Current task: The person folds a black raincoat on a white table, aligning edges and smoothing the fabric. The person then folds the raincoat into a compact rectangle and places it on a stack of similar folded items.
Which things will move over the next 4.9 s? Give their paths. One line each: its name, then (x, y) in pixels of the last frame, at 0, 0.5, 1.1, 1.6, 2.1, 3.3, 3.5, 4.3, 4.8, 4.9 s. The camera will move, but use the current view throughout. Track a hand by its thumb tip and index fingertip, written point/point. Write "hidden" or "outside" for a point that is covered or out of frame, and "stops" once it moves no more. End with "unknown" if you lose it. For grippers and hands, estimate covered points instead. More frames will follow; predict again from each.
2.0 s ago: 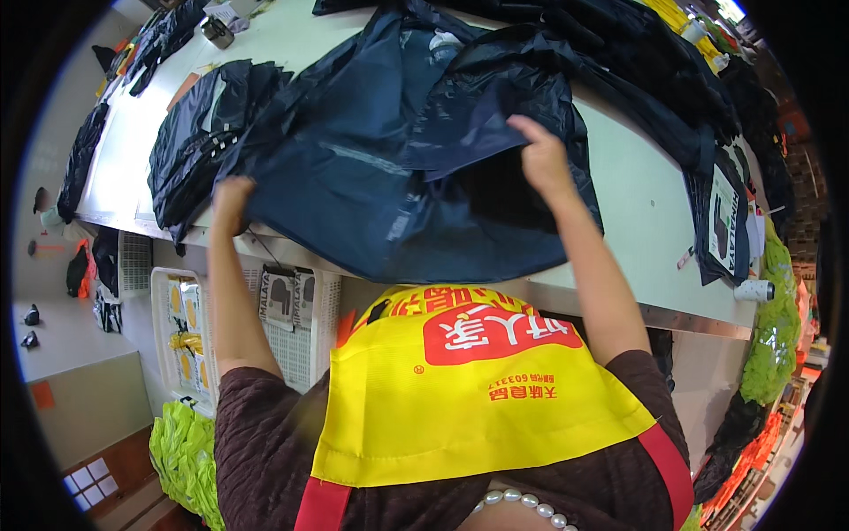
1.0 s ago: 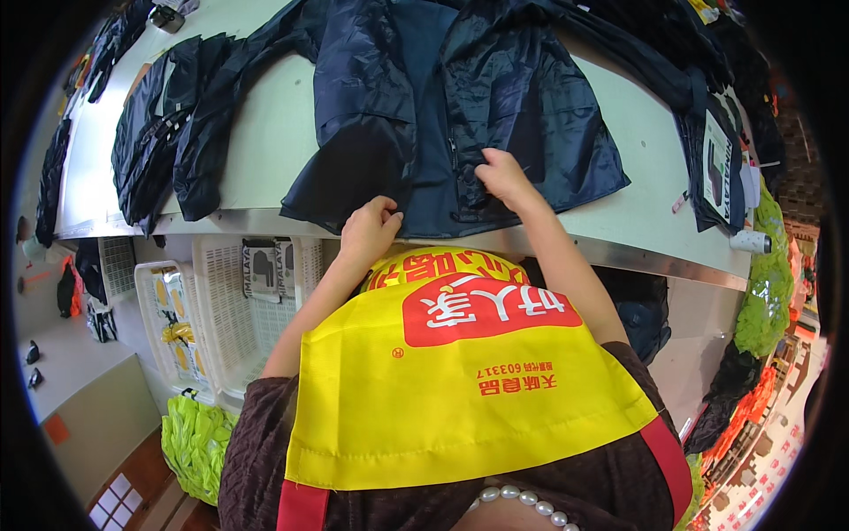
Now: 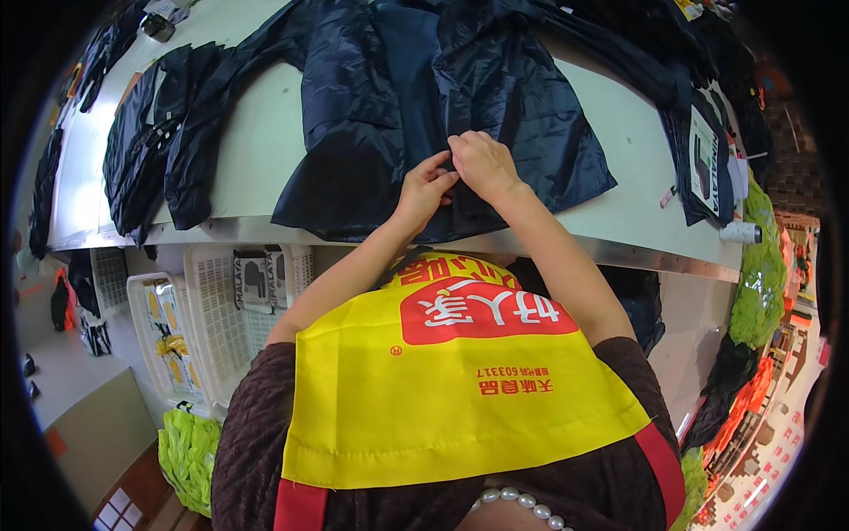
dark navy raincoat: (427, 109) (422, 102) (431, 108) (425, 106) (419, 107) (409, 103) (414, 101) (440, 111) (436, 106) (435, 103)
left hand: (454, 171)/(452, 156) (445, 125)/(446, 141) (471, 120)/(464, 132) (467, 116)/(467, 129) (389, 205)/(386, 202) (372, 211)/(378, 203) (410, 157)/(416, 164) (439, 165)/(443, 167) (443, 176)/(447, 180) (439, 175)/(442, 178)
right hand: (459, 154)/(461, 150) (455, 174)/(456, 174) (472, 170)/(470, 175) (470, 188)/(462, 185) (468, 173)/(459, 178) (414, 157)/(408, 159) (417, 164)/(416, 160) (454, 171)/(446, 174) (457, 204)/(451, 198) (456, 217)/(451, 203)

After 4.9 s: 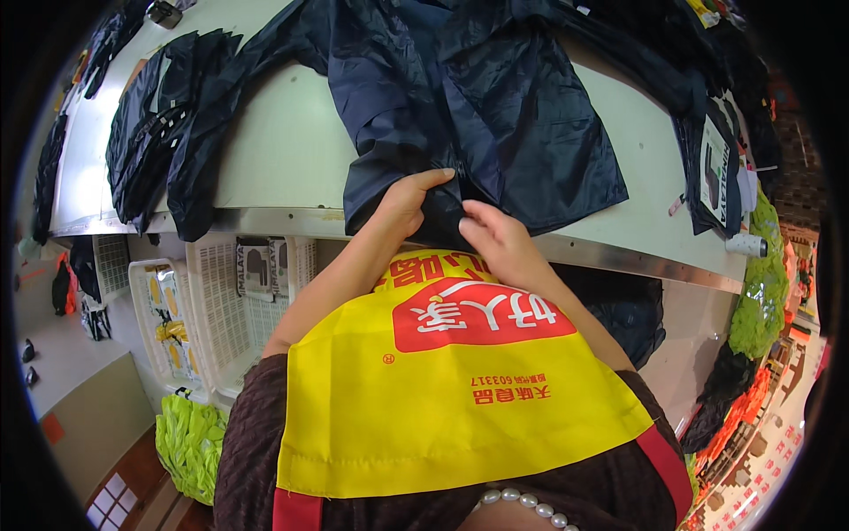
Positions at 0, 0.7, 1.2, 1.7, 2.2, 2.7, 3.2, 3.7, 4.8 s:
dark navy raincoat: (451, 98) (441, 96) (383, 89) (399, 109) (408, 104) (415, 101) (435, 103) (482, 113) (413, 114)
left hand: (452, 173)/(455, 176) (413, 202)/(409, 204) (271, 162)/(271, 163) (281, 104)/(266, 107) (257, 120)/(257, 117) (294, 128)/(290, 123) (315, 98)/(295, 96) (279, 133)/(267, 133) (290, 114)/(282, 104)
right hand: (468, 216)/(463, 202) (467, 98)/(467, 94) (624, 97)/(623, 83) (596, 302)/(595, 283) (523, 58)/(528, 59) (538, 57)/(538, 67) (570, 64)/(559, 74) (647, 128)/(653, 129) (411, 107)/(425, 107)

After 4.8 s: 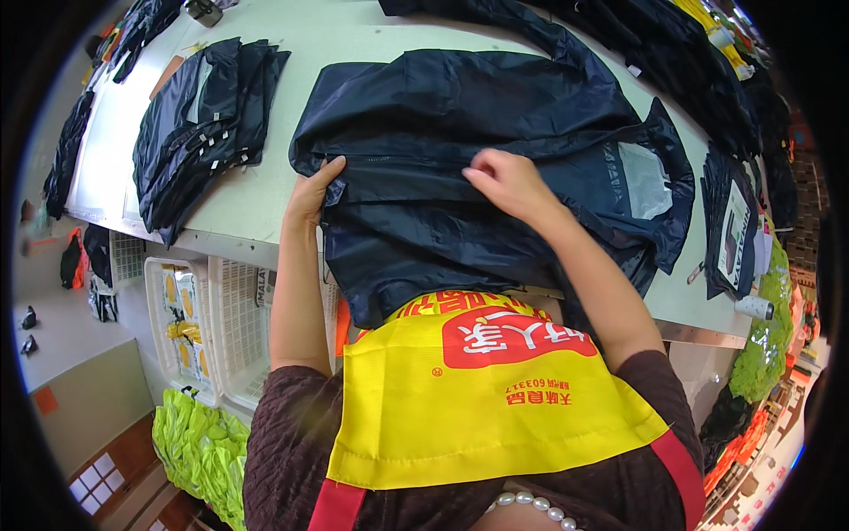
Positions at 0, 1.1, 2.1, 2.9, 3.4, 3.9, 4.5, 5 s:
dark navy raincoat: (471, 179) (513, 176) (502, 162) (498, 158) (490, 154) (461, 149) (442, 159) (435, 153)
left hand: (344, 159)/(333, 142) (333, 171)/(369, 156) (350, 113)/(330, 98) (539, 168)/(544, 164) (536, 148)/(531, 144) (538, 145)/(524, 138) (310, 193)/(309, 187) (297, 160)/(295, 156)
right hand: (473, 175)/(484, 174) (425, 180)/(430, 176) (620, 159)/(622, 147) (607, 162)/(608, 159) (610, 162)/(612, 161) (613, 160)/(617, 158) (425, 157)/(423, 154) (432, 138)/(431, 135)

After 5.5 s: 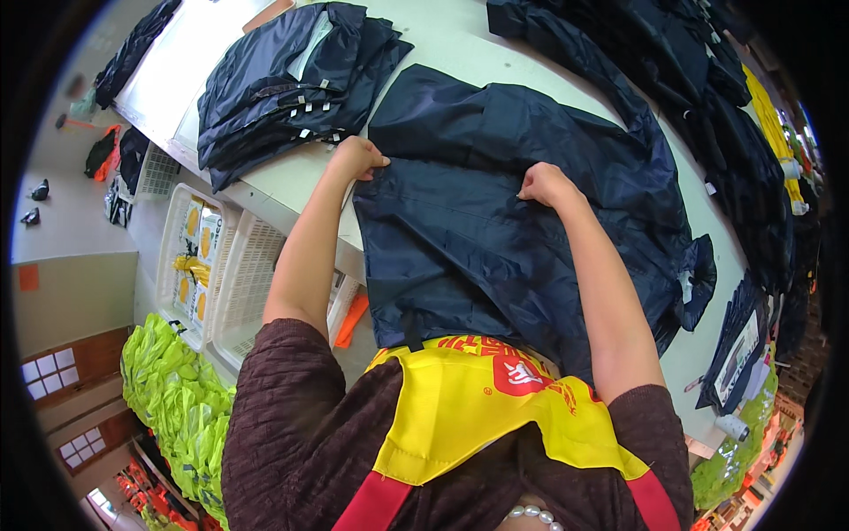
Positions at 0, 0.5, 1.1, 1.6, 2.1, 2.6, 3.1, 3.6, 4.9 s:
dark navy raincoat: (520, 206) (547, 214) (566, 251) (524, 359) (286, 466) (287, 424) (363, 494) (609, 246) (611, 247)
left hand: (385, 163)/(376, 164) (377, 158)/(365, 148) (596, 340)/(601, 318) (322, 465)/(304, 431) (87, 481)/(74, 459) (102, 422)/(98, 406) unknown
right hand: (521, 199)/(524, 192) (636, 297)/(659, 290) (604, 364)/(625, 323) (614, 263)/(663, 255) outside outside (604, 517)/(588, 501) (658, 395)/(650, 391) (713, 329)/(714, 340)

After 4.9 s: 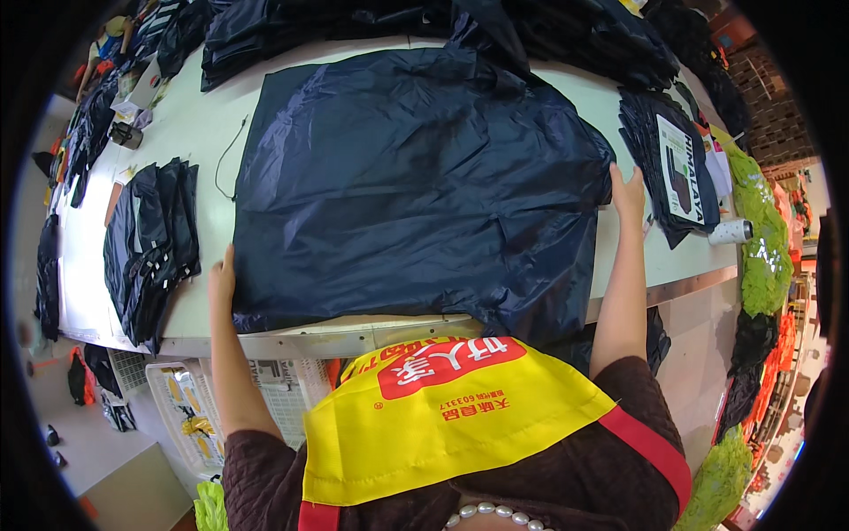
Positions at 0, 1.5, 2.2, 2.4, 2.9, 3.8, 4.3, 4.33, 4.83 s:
dark navy raincoat: (418, 192) (425, 202) (393, 209) (388, 206) (386, 201) (397, 195) (397, 218) (402, 213) (406, 206)
left hand: (229, 251)/(229, 266) (489, 315)/(509, 288) (476, 318)/(495, 291) (433, 324)/(442, 305) (220, 300)/(218, 289) (279, 323)/(281, 289) (237, 269)/(242, 243) (242, 260)/(245, 232) (297, 250)/(289, 226)
right hand: (611, 167)/(626, 174) (524, 325)/(508, 315) (478, 319)/(489, 318) (450, 309)/(445, 284) (473, 326)/(461, 293) (520, 271)/(499, 254) (525, 240)/(530, 227) (524, 236)/(531, 219) (472, 238)/(479, 207)

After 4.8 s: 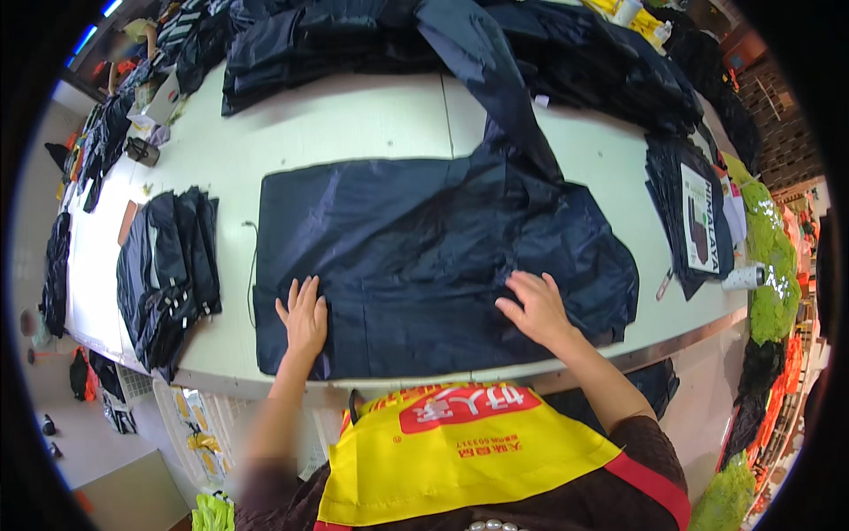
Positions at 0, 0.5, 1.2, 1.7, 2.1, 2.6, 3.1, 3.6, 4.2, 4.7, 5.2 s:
dark navy raincoat: (438, 265) (424, 261) (434, 264) (413, 257) (428, 243) (425, 240) (430, 242) (426, 302) (399, 295) (439, 288) (441, 294)
left hand: (323, 300)/(315, 275) (464, 241)/(442, 189) (263, 246)/(271, 229) (262, 226)/(260, 230) (255, 215)/(266, 221) (278, 206)/(270, 196) (290, 187)/(281, 181) (273, 330)/(274, 321) (259, 324)/(260, 310) (285, 311)/(283, 306) (260, 323)/(255, 312)
right hand: (502, 302)/(510, 270) (512, 64)/(509, 49) (541, 200)/(517, 165) (571, 181)/(567, 175) (565, 203)/(562, 195) (483, 164)/(489, 135) (516, 167)/(521, 155) (544, 312)/(532, 302) (433, 318)/(434, 277) (335, 352)/(317, 313) (430, 298)/(446, 256)

